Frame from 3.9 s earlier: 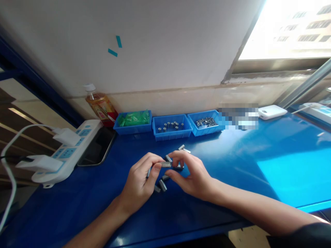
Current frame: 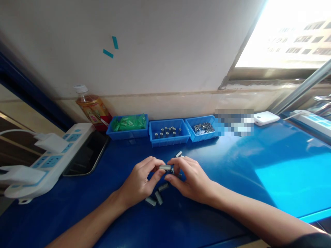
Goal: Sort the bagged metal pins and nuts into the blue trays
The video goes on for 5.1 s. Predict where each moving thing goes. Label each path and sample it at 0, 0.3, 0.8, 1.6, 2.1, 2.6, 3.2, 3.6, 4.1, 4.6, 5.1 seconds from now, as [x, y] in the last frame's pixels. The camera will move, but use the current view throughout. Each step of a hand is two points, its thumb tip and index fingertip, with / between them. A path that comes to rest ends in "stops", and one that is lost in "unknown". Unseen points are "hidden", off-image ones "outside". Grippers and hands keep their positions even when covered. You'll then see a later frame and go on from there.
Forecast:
long metal hex nut: [165, 167] [165, 169] [166, 170] [172, 127] [172, 130] hidden hidden hidden hidden hidden hidden
long metal hex nut: [166, 167] [166, 167] [166, 167] [166, 167] [166, 167] [162, 164] [162, 166] [161, 167] [162, 167] [180, 128] [179, 131]
long metal hex nut: [159, 198] [159, 198] [159, 198] [159, 198] [159, 198] [159, 198] [159, 198] [159, 198] [159, 198] [160, 202] [158, 186]
left hand: [163, 171]/[166, 171] [164, 172]/[165, 175] [162, 168]/[162, 173] [163, 170]/[166, 176] [158, 168]/[167, 162] [158, 162]/[161, 168] [162, 169]/[163, 164] [159, 164]/[162, 170] [158, 163]/[161, 170] [166, 197]/[167, 182] [155, 194]/[158, 186]
right hand: [168, 175]/[169, 168] [168, 172]/[168, 171] [166, 175]/[167, 169] [172, 129]/[170, 127] [173, 134]/[171, 132] [171, 143]/[171, 141] [166, 165]/[166, 168] [164, 170]/[165, 168] [162, 174]/[163, 167] [182, 128]/[182, 127] [180, 133]/[178, 132]

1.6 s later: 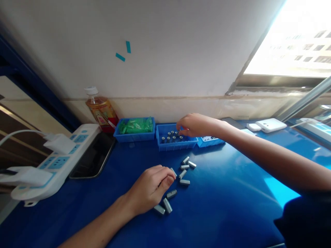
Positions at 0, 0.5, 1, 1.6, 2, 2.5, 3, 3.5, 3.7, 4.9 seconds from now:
long metal hex nut: [173, 172] [173, 172] [170, 170] [170, 172] [170, 173] [171, 173] [188, 133] [185, 136] [184, 136] hidden
long metal hex nut: [168, 205] [168, 205] [168, 205] [168, 205] [168, 205] [168, 205] [168, 210] [166, 192] [165, 192] [170, 177]
left hand: [173, 177]/[175, 183] [165, 173]/[175, 167] [167, 167]/[169, 174] [171, 175]/[171, 169] [168, 170]/[170, 176] [167, 168]/[169, 176] [175, 205]/[176, 189] [164, 202]/[166, 193] [164, 197]/[165, 193] [170, 180]/[170, 180]
right hand: [180, 133]/[177, 131] [179, 138]/[177, 136] [181, 148]/[180, 146] [175, 171]/[175, 174] [173, 176]/[174, 174] [171, 180]/[172, 173] [190, 133]/[190, 132] [187, 137]/[185, 137] [186, 138]/[183, 137] [170, 182]/[174, 177]

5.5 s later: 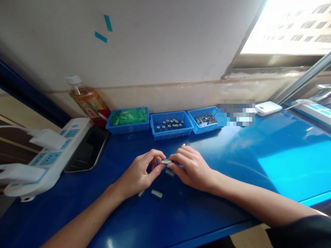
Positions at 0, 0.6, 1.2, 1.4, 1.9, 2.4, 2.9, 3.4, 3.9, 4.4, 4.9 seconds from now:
long metal hex nut: [167, 162] [184, 128] [185, 123] [184, 123] hidden hidden hidden hidden hidden hidden hidden
long metal hex nut: [170, 172] [170, 172] [167, 174] [167, 174] [163, 165] [167, 166] [166, 162] [165, 168] [163, 151] [156, 125] hidden
long metal hex nut: [157, 194] [157, 194] [157, 194] [157, 194] [157, 194] [157, 194] [157, 194] [157, 194] [157, 194] [157, 194] [159, 180]
left hand: [164, 165]/[164, 159] [169, 175]/[169, 166] [167, 174]/[166, 172] [166, 175]/[166, 173] [163, 160]/[161, 169] [164, 161]/[162, 173] [163, 162]/[165, 167] [166, 169]/[166, 168] [163, 162]/[167, 165] [165, 166]/[169, 166] [161, 197]/[165, 180]
right hand: [169, 165]/[171, 163] [184, 130]/[185, 129] [185, 126]/[184, 122] [184, 127]/[184, 123] [176, 159]/[174, 151] [168, 171]/[168, 168] [168, 169]/[169, 163] [170, 168]/[170, 167] [168, 148]/[167, 146] [160, 127]/[156, 127] [160, 130]/[155, 131]

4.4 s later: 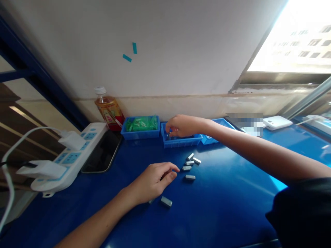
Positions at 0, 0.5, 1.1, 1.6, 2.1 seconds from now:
long metal hex nut: [167, 202] [169, 188] [172, 174] [175, 171] [178, 148]
left hand: [176, 173]/[179, 174] [172, 204]/[175, 188] [172, 173]/[174, 177] [175, 172]/[175, 171] [172, 166]/[175, 175]
right hand: [171, 136]/[167, 135] [171, 138]/[165, 139] [180, 182]/[174, 177] [177, 172]/[180, 173] [178, 150]/[179, 148]

